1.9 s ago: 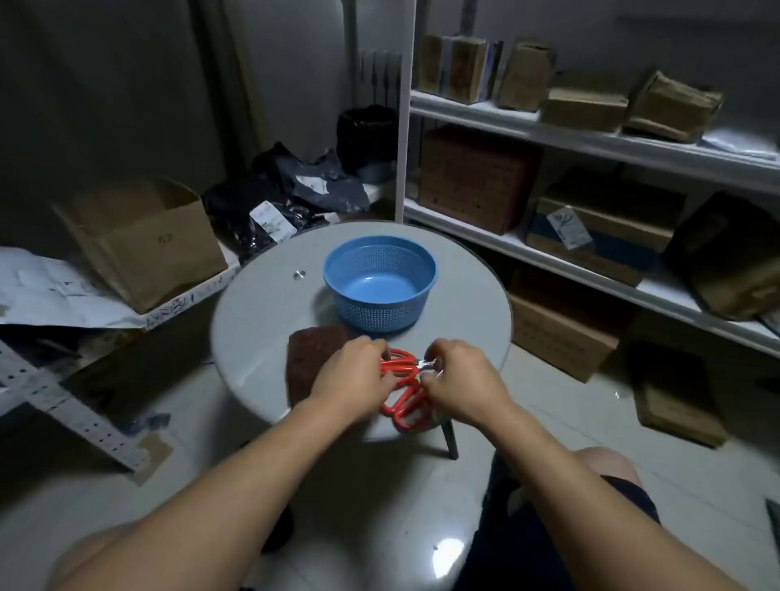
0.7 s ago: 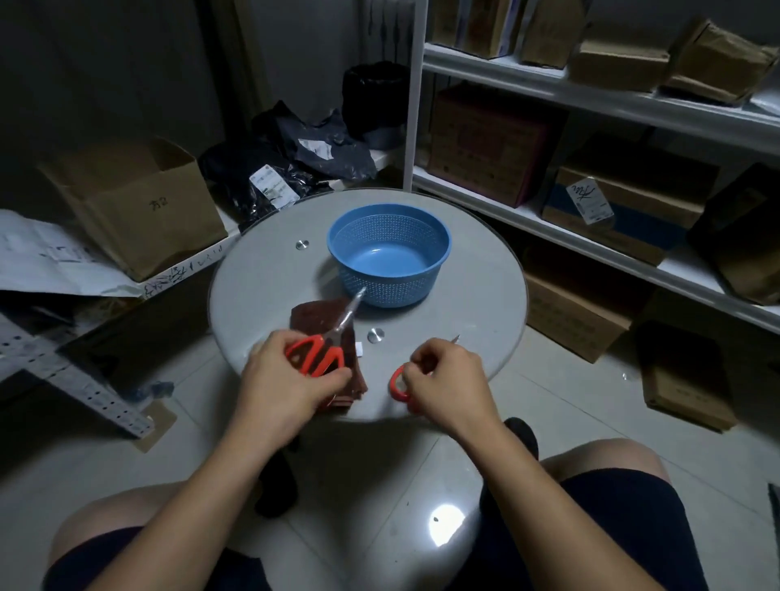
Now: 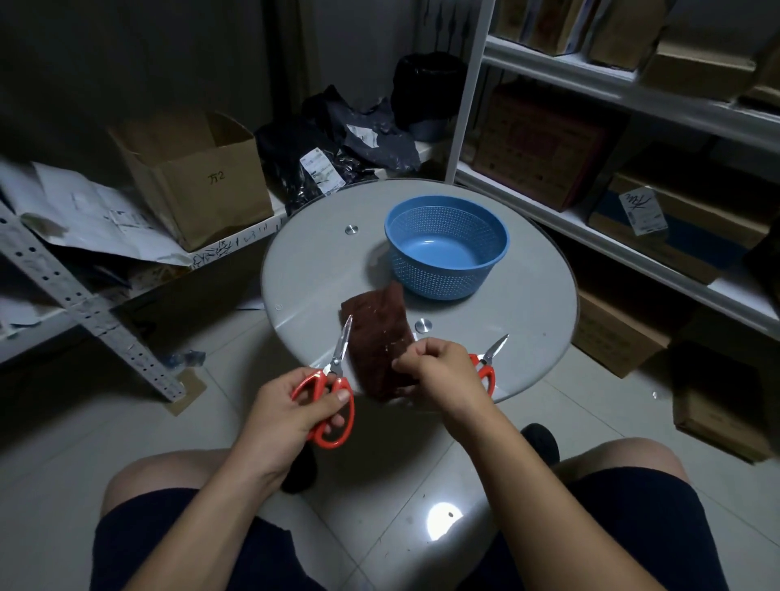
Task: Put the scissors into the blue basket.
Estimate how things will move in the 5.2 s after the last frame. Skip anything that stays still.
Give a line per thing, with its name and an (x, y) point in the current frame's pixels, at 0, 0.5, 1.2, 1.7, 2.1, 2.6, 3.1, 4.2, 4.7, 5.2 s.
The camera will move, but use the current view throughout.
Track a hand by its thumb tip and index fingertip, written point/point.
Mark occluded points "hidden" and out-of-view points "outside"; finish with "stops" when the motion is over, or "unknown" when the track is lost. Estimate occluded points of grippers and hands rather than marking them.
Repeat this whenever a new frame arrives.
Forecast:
red-handled scissors: (331, 384) (357, 389) (357, 403) (339, 386) (345, 388) (365, 409) (365, 399) (325, 360) (337, 348) (368, 335)
brown towel: (378, 340) (376, 345) (363, 363) (389, 344) (375, 359) (358, 365) (366, 352) (382, 315) (386, 342) (409, 339)
left hand: (347, 399)/(339, 389) (369, 406)/(359, 400) (369, 412)/(354, 409) (349, 384)/(353, 403) (360, 387)/(344, 413) (381, 409)/(362, 422) (378, 402)/(363, 418) (348, 389)/(322, 397) (363, 382)/(337, 376) (393, 369)/(376, 337)
right hand: (396, 366)/(403, 367) (391, 395)/(384, 357) (372, 361)/(369, 360) (415, 327)/(404, 327) (398, 347)/(382, 342) (366, 374)/(360, 366) (364, 377)/(356, 365) (435, 301)/(401, 280) (413, 335)/(416, 322) (399, 347)/(390, 346)

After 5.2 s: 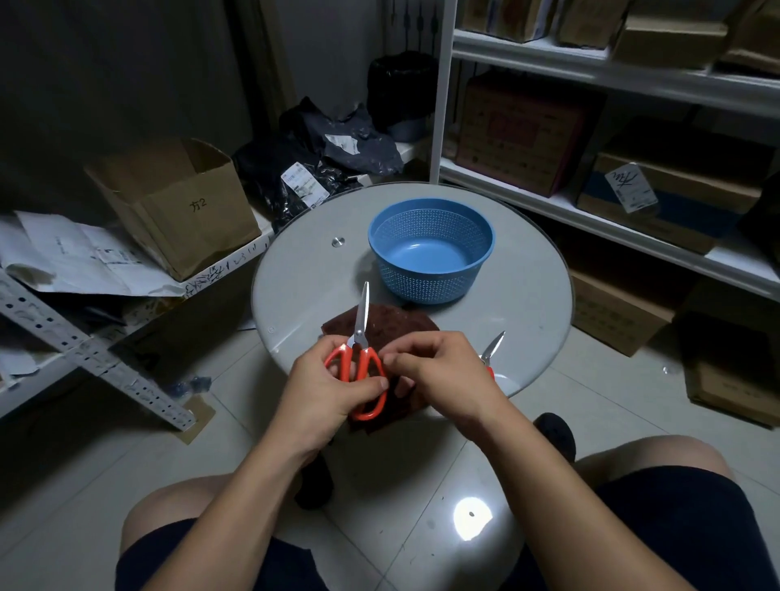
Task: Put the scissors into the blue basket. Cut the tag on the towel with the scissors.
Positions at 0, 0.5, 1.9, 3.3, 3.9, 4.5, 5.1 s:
red-handled scissors: (360, 352) (437, 229) (430, 263) stops
red-handled scissors: (486, 359) (486, 359) (511, 370) (355, 374) (370, 395) (403, 428) (419, 419)
brown towel: (384, 347) (384, 347) (384, 347) (384, 347) (394, 375) (400, 374) (401, 369)
left hand: (387, 385)/(368, 354) (417, 299)/(413, 278) (468, 376)/(476, 356) (373, 375)/(359, 384) (390, 407)/(374, 412) (421, 435)/(396, 435) (435, 424)/(413, 420)
right hand: (391, 361)/(382, 362) (454, 243)/(445, 243) (480, 396)/(495, 400) (463, 343)/(461, 360) (416, 379)/(409, 369) (405, 382)/(399, 375) (396, 393)/(385, 374)

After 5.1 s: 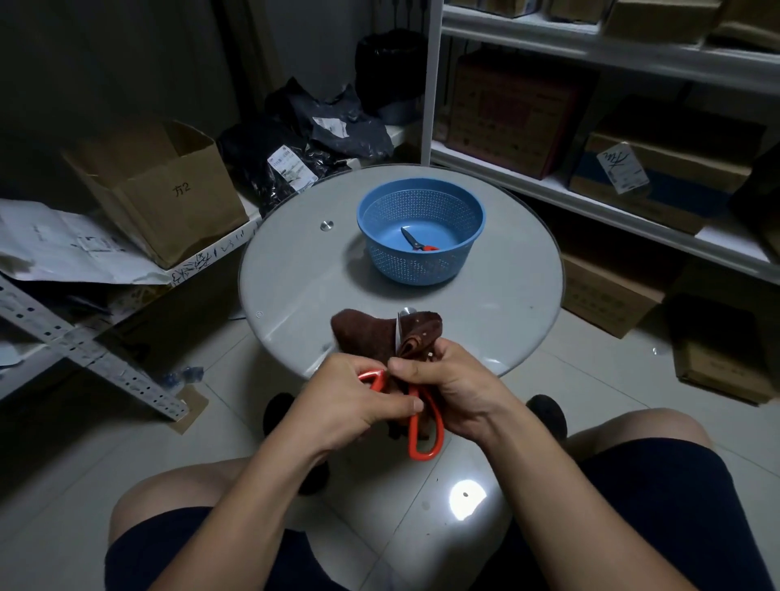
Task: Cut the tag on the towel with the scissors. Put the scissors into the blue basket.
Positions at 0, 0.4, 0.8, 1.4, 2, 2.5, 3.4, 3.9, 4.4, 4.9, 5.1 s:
red-handled scissors: (403, 392) (394, 399) (385, 403) (385, 329) (426, 298) (432, 300) (370, 312) (347, 323) (356, 318) (380, 306) (384, 296)
brown towel: (385, 344) (375, 352) (390, 360) (472, 326) (472, 326) (472, 326) (438, 337) (456, 325) (419, 354) (437, 370) (435, 364)
left hand: (423, 402)/(402, 400) (412, 416)/(387, 414) (395, 423)/(375, 416) (394, 326)/(385, 344) (439, 296)/(435, 306) (445, 296)/(443, 305) (373, 318)/(368, 333) (362, 345)/(349, 334) (362, 367)/(360, 341) (379, 358)/(381, 329) (380, 307)/(357, 274)
right hand: (384, 372)/(374, 354) (385, 356)/(372, 354) (397, 341)/(378, 344) (484, 301)/(515, 266) (418, 314)/(411, 349) (464, 300)/(434, 316) (425, 306)/(427, 303) (425, 331)/(430, 311) (389, 336)/(391, 314) (396, 337)/(393, 329) (402, 322)/(405, 323)

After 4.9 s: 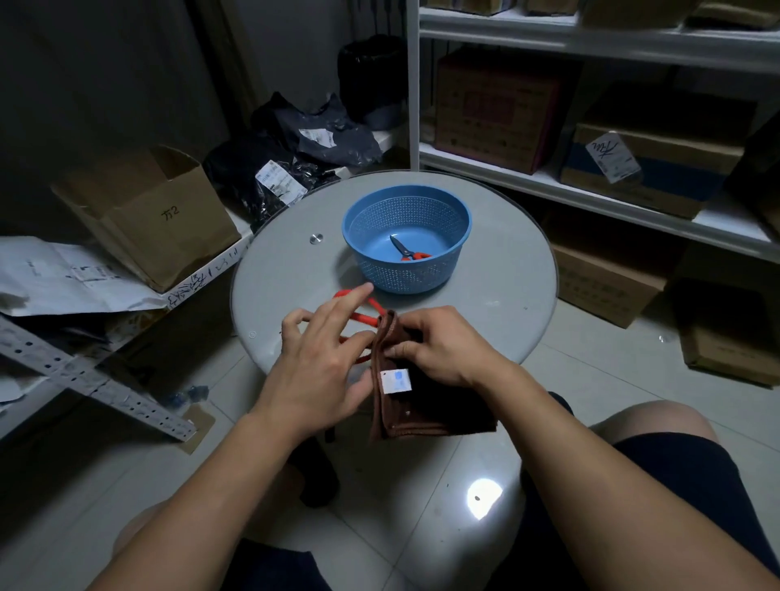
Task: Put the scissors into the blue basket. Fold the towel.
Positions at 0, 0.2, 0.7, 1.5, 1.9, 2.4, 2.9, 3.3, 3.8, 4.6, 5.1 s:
red-handled scissors: (368, 320) (371, 310) (366, 305) (290, 305) (338, 294) (368, 281) (409, 213) (405, 254) (407, 233) stops
brown towel: (427, 384) (423, 378) (422, 374) (403, 348) (404, 348) (404, 348) (404, 348) (404, 348) (404, 348) (370, 283) (387, 335)
blue plastic basket: (406, 238) (406, 238) (406, 238) (406, 238) (406, 238) (406, 238) (406, 238) (406, 238) (401, 227) (396, 219) (396, 219)
left hand: (370, 374)/(371, 343) (366, 322)/(341, 290) (360, 252)/(348, 282) (246, 279)/(256, 293) (309, 306)/(322, 297) (353, 308)/(366, 308) (362, 282)/(367, 272) (346, 304)/(352, 295) (354, 234)/(360, 246) (348, 249)/(345, 232) (342, 355)/(347, 356)
right hand: (386, 351)/(383, 342) (389, 336)/(395, 335) (389, 333)/(393, 336) (407, 308)/(412, 283) (355, 315)/(346, 326) (389, 289)/(378, 299) (438, 221)/(434, 218) (420, 231)/(417, 229) (444, 222)/(435, 224) (427, 271)/(435, 261) (455, 346)/(449, 343)

